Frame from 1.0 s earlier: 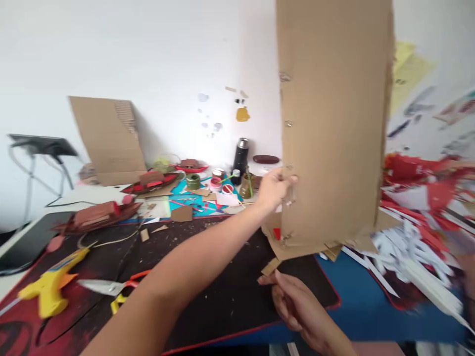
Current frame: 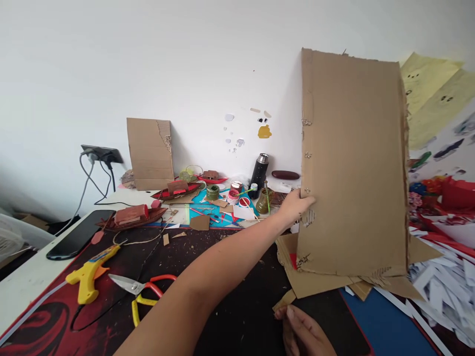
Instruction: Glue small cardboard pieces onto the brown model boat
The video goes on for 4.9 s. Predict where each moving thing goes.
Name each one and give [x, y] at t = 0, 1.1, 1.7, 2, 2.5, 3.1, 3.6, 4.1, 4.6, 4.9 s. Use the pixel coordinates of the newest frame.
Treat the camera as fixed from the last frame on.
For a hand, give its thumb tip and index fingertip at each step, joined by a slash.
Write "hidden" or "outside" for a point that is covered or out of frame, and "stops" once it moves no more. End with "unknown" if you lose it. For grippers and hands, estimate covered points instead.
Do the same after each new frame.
small arch-shaped cardboard piece: [229, 249] [229, 249] [231, 251] [233, 254] [195, 205] [198, 205] [225, 213] stops
right hand: [287, 301]/[274, 320] [268, 254]/[262, 263] [254, 256]/[247, 271] [255, 256]/[246, 274] [252, 256]/[245, 276] [252, 257]/[242, 275] [251, 259]/[241, 275] [250, 259]/[239, 276] stops

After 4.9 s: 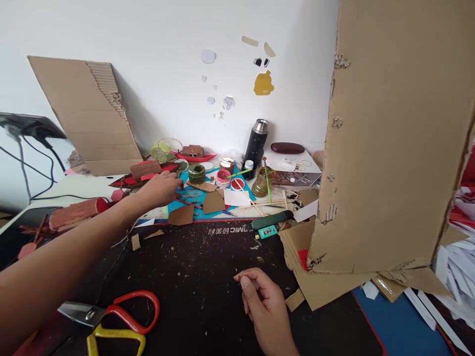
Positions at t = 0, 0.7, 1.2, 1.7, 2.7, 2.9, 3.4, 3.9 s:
metal ruler: hidden hidden hidden [216, 257] [212, 262] [199, 266] stops
short piece of twine: hidden hidden hidden [215, 277] [204, 277] [203, 277] [202, 277] [214, 260]
left hand: [179, 194]/[181, 185] [182, 193]/[182, 184] [182, 194]/[194, 193] [200, 262]/[218, 254] [198, 260]/[206, 265] [207, 286]/[214, 290] [195, 265]/[199, 264] [203, 277]/[210, 278]
right hand: [241, 272]/[231, 285] [241, 273]/[230, 285] [241, 275]/[232, 283] [242, 277]/[234, 284] [241, 285]/[233, 283] stops

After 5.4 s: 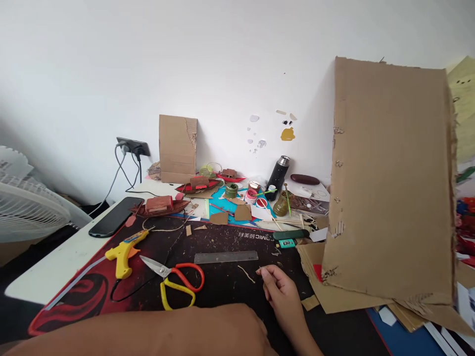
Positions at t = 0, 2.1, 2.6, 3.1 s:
creased cardboard sheet with torn corner: [178, 148] hidden [226, 246] [233, 216]
right hand: [262, 265]/[255, 277] [241, 252]/[235, 268] [284, 253]/[258, 262] [278, 235]/[269, 243]

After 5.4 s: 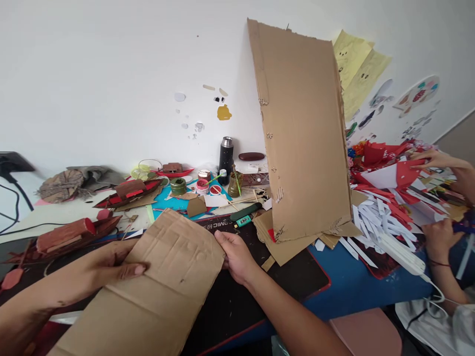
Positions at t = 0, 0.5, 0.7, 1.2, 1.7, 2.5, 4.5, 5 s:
creased cardboard sheet with torn corner: [152, 295] [135, 302] [137, 303] [139, 306] [169, 231] [162, 227] [99, 213] [175, 216]
left hand: [149, 263]/[155, 249] [162, 252]/[156, 246] [164, 258]/[165, 249] [170, 236]/[173, 231] [154, 198]/[146, 193] [137, 198]/[130, 196] unknown
right hand: [215, 228]/[220, 246] [212, 235]/[219, 246] [211, 233]/[220, 246] [220, 217]/[223, 234] [212, 232]/[212, 252] [214, 237]/[215, 257] [155, 331]/[164, 302] [193, 272]/[196, 268]

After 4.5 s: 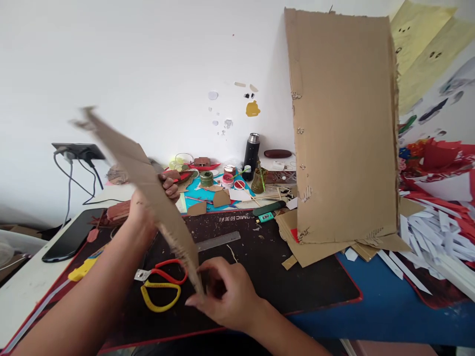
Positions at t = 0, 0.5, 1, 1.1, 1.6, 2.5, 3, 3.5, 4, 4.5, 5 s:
creased cardboard sheet with torn corner: [148, 193] [205, 203] [199, 243] [204, 255] [210, 247] [219, 230] [222, 224] [225, 223] [221, 222] [202, 210] [198, 244]
right hand: [186, 296]/[192, 275] [218, 254]/[219, 252] [244, 234]/[238, 246] [241, 230]/[242, 246] [248, 221]/[247, 236] [258, 221]/[250, 233] [258, 220]/[252, 232] [263, 220]/[255, 232] [261, 219]/[254, 236] [237, 244]/[224, 241] [206, 243]/[209, 213]

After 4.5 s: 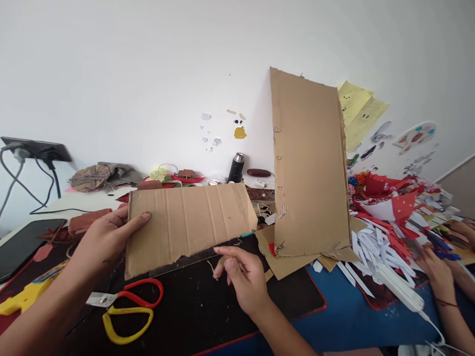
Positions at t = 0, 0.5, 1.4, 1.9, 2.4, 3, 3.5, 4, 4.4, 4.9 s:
creased cardboard sheet with torn corner: [189, 223] [182, 258] [145, 276] [151, 245] [167, 243] [186, 258] [174, 268] [183, 268] [181, 266] [174, 267]
left hand: [159, 211]/[154, 211] [162, 239]/[157, 231] unknown
right hand: [224, 255]/[210, 254] [189, 258]/[194, 226] [235, 240]/[234, 228] [243, 251]/[237, 246] [256, 242]/[247, 237] [244, 248]/[240, 245] [253, 245]/[243, 243] [255, 249]/[240, 254] [246, 249]/[242, 251] [248, 250]/[240, 252]

